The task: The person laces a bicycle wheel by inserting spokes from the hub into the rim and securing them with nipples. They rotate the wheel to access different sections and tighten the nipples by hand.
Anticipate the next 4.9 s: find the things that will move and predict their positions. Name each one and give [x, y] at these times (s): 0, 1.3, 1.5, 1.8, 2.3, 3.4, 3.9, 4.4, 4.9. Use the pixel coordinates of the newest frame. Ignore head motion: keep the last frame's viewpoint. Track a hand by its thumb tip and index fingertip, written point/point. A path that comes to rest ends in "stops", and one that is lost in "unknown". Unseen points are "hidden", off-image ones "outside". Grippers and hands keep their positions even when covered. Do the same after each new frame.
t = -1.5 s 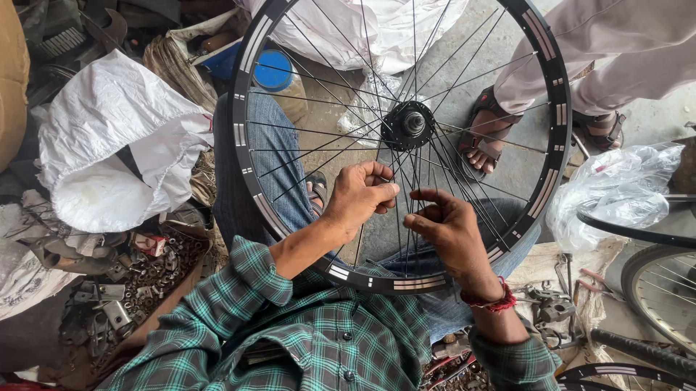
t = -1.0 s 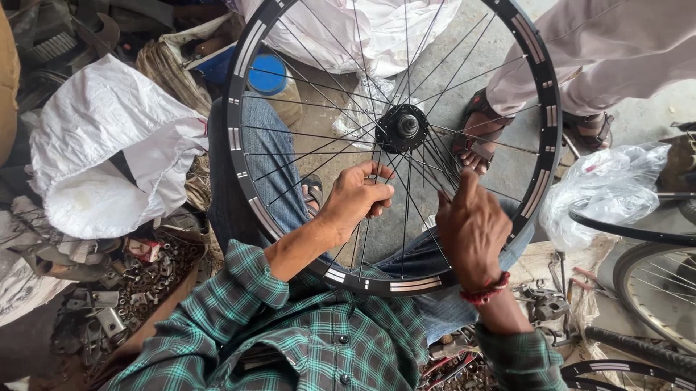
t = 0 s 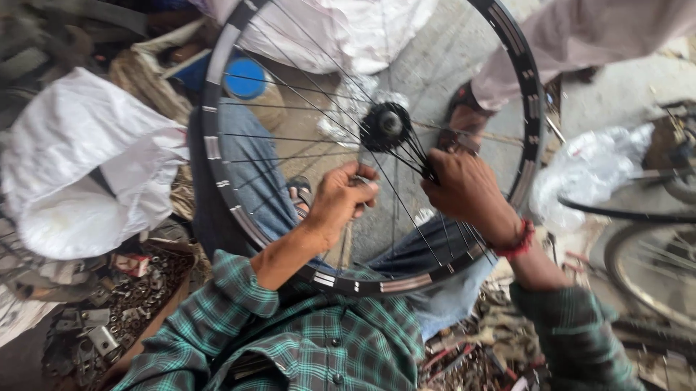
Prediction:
black spoked bicycle wheel: [384, 126] [383, 130] [383, 129] [383, 130] [389, 131] [388, 139] stops
left hand: [375, 188]/[376, 180] [375, 187]/[377, 181] [375, 188]/[377, 180] [375, 188]/[378, 183] [374, 191]/[377, 184] [376, 199]/[377, 196] [376, 208]/[378, 200] [377, 201]/[376, 196] [381, 204]/[379, 197]
right hand: [424, 179]/[435, 172] [433, 156]/[443, 103] [398, 156]/[416, 108] [410, 145]/[411, 103] [434, 130]/[428, 100] [473, 122]/[467, 107] [478, 137]/[478, 110] [454, 119]/[461, 96] [460, 129]/[466, 116]

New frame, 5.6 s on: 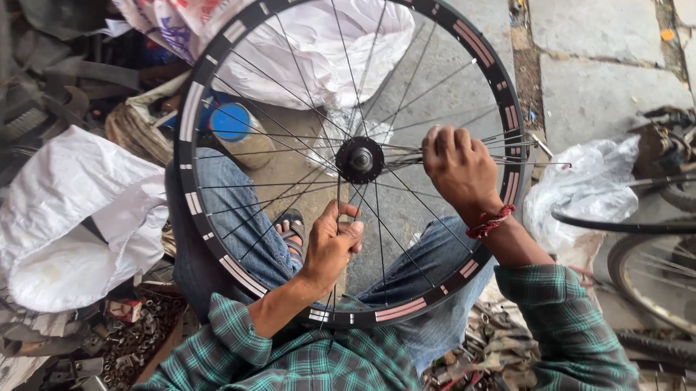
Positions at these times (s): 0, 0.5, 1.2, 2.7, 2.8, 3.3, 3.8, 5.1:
black spoked bicycle wheel: [359, 160] [358, 160] [359, 163] [363, 157] [362, 157] [364, 160] [359, 173] [339, 161]
left hand: [361, 224]/[358, 218] [360, 225]/[356, 216] [361, 227]/[358, 218] [370, 228]/[363, 217] [371, 228]/[362, 218] [363, 233]/[357, 212] [358, 257]/[356, 217] [346, 246]/[338, 218]
right hand: [438, 143]/[437, 124] [429, 152]/[429, 137] [414, 165]/[418, 150] [501, 140]/[510, 171] [486, 144]/[508, 172] [489, 133]/[513, 158] [477, 131]/[500, 154] [447, 253]/[456, 249]

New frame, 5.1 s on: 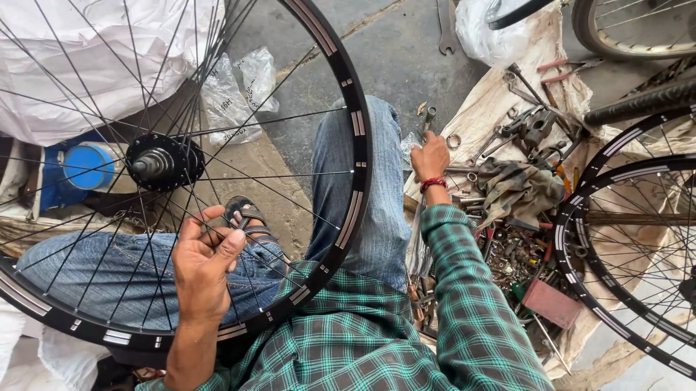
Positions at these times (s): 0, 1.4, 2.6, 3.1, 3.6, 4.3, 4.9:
black spoked bicycle wheel: [165, 163] [165, 165] [188, 157] [190, 189] [182, 150] [176, 159] [170, 163]
left hand: [239, 235]/[222, 212] [234, 237]/[199, 207] [244, 232]/[235, 219] [245, 243]/[238, 224] [246, 230]/[230, 207] [241, 237]/[239, 226] [233, 245]/[233, 230]
right hand: [415, 146]/[423, 135] [397, 151]/[402, 152] unknown

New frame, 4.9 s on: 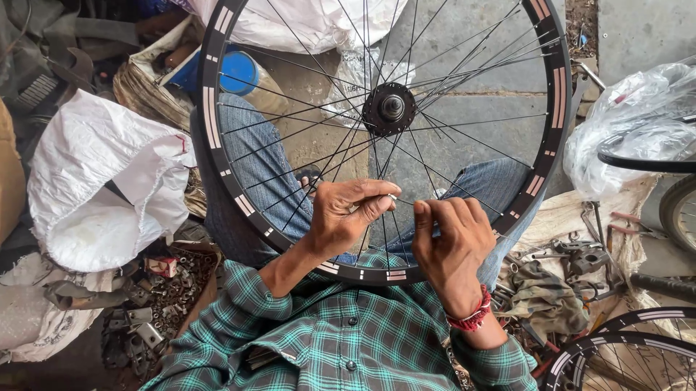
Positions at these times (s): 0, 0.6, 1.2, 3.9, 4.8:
black spoked bicycle wheel: [388, 109] [389, 111] [385, 107] [375, 115] [367, 113]
single loose spoke: [448, 215] [446, 216] [464, 221] hidden [475, 301]
left hand: [388, 201]/[395, 190] [388, 203]/[396, 194] [394, 208]/[395, 181] [431, 244]/[424, 243] [425, 239]/[416, 236]
right hand: [418, 200]/[425, 208] [415, 202]/[422, 207] [418, 208]/[431, 209] [544, 97]/[574, 77] [451, 276]/[455, 269]

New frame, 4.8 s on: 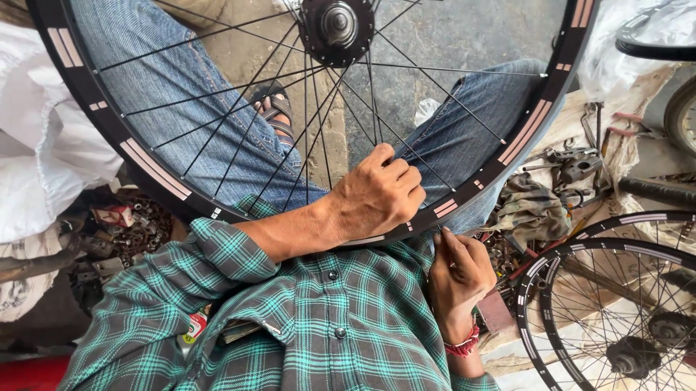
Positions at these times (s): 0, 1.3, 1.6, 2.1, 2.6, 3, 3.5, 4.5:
left hand: [411, 198]/[401, 195] [412, 199]/[401, 194] [425, 212]/[440, 199] [435, 214]/[474, 192] [446, 209]/[474, 196] [437, 209]/[461, 193] [423, 207]/[455, 187] [424, 212]/[464, 187]
right hand: [439, 236]/[445, 230] [438, 223]/[443, 220] [439, 227]/[443, 226] [446, 231]/[451, 229] [449, 227]/[454, 225] [447, 230]/[454, 228] [452, 230]/[453, 230] [444, 234]/[456, 232]

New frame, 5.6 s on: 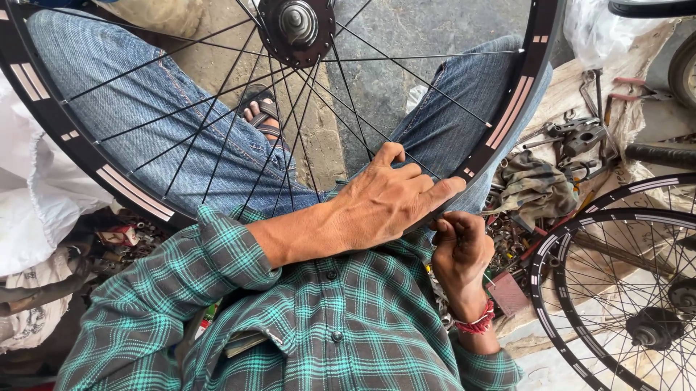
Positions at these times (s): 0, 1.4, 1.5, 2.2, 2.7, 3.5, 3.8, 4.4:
single loose spoke: [463, 249] [464, 253] [465, 257] [465, 251] [466, 252] [476, 254] stops
left hand: [427, 200]/[458, 181] [408, 203]/[452, 175] [409, 200]/[453, 175] [411, 205]/[450, 183] [420, 198]/[453, 177] [408, 199]/[446, 181] [409, 202]/[439, 182] [415, 197]/[437, 180]
right hand: [445, 217]/[451, 216] [435, 226]/[451, 216] [435, 225]/[451, 216] [443, 220]/[450, 216] [442, 224]/[445, 222] [450, 236]/[440, 223] [441, 234]/[440, 223] [438, 235]/[441, 227]

